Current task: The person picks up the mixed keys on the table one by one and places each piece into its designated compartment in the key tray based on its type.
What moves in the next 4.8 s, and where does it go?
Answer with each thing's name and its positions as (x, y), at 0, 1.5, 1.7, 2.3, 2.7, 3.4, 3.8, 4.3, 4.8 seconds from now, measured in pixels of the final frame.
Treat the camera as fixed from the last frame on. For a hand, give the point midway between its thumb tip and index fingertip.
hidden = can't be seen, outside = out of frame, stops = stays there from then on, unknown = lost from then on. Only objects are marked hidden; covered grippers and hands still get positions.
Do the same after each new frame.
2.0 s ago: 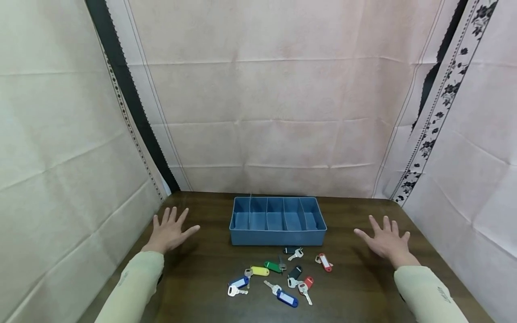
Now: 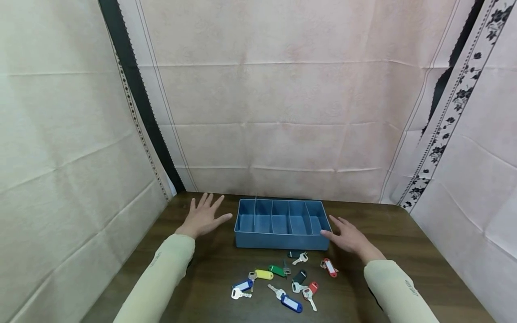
left hand: (224, 206) (232, 221) (229, 226) (229, 247) (230, 263) (232, 279) (233, 284) (232, 286) (233, 281)

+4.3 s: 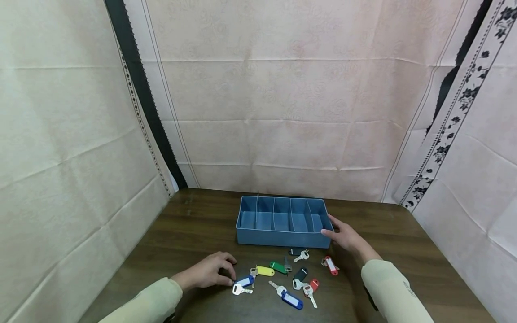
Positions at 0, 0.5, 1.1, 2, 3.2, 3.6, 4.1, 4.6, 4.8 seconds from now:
key with blue tag: (243, 284) (244, 281) (239, 245) (245, 215) (249, 205) (250, 208) (250, 209) (248, 226) (248, 226)
left hand: (233, 282) (234, 277) (235, 239) (244, 206) (248, 198) (249, 199) (249, 200) (247, 200) (245, 199)

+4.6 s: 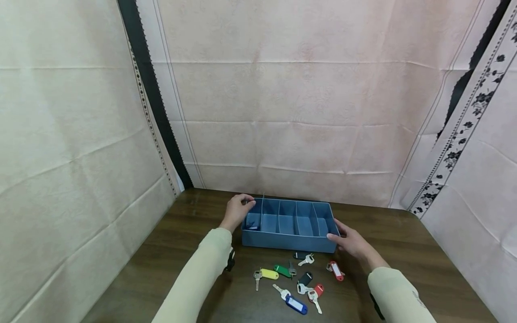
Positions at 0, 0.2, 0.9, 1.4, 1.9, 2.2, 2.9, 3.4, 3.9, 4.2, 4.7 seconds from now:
left hand: (253, 202) (250, 200) (246, 201) (251, 206) (260, 219) (268, 236) (285, 282) (288, 295) (288, 300) stops

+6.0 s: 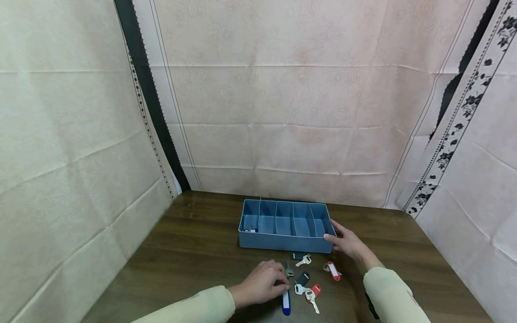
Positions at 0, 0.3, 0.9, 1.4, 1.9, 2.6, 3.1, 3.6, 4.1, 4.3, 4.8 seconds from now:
key with blue tag: (286, 299) (286, 278) (267, 246) (254, 222) (248, 208) (247, 205) (254, 224) stops
left hand: (287, 288) (284, 272) (268, 238) (253, 214) (246, 198) (246, 198) (247, 198) (245, 198) (242, 199) stops

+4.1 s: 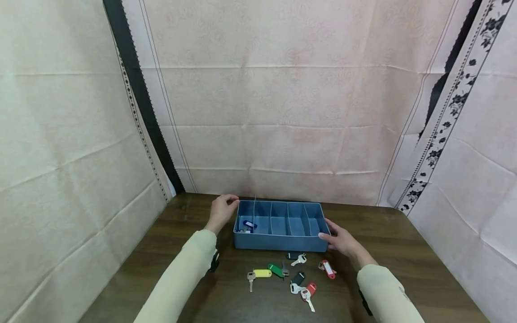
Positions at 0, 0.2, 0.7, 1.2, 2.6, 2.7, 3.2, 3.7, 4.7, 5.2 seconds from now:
key with yellow tag: (258, 275) (258, 275) (258, 275) (258, 275) (258, 275) (258, 275) (258, 274) (258, 279) (267, 242) (273, 220)
left hand: (237, 200) (237, 200) (236, 202) (237, 211) (253, 265) (253, 267) (253, 273) (251, 271) (265, 234) (271, 211)

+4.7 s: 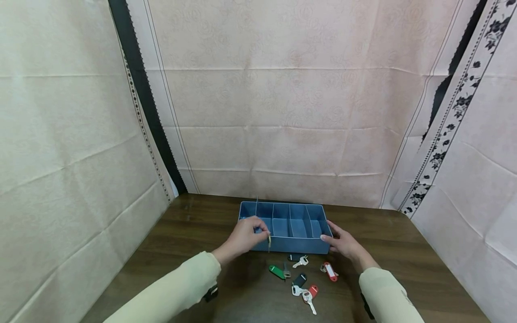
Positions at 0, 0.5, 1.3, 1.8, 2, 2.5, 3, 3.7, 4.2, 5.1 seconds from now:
key with yellow tag: (269, 243) (275, 221) (269, 212) (269, 215) (268, 217) (268, 219) (268, 225) (265, 235) stops
left hand: (267, 235) (273, 212) (267, 203) (266, 207) (266, 209) (266, 212) (265, 218) (262, 207) (257, 199) (261, 201)

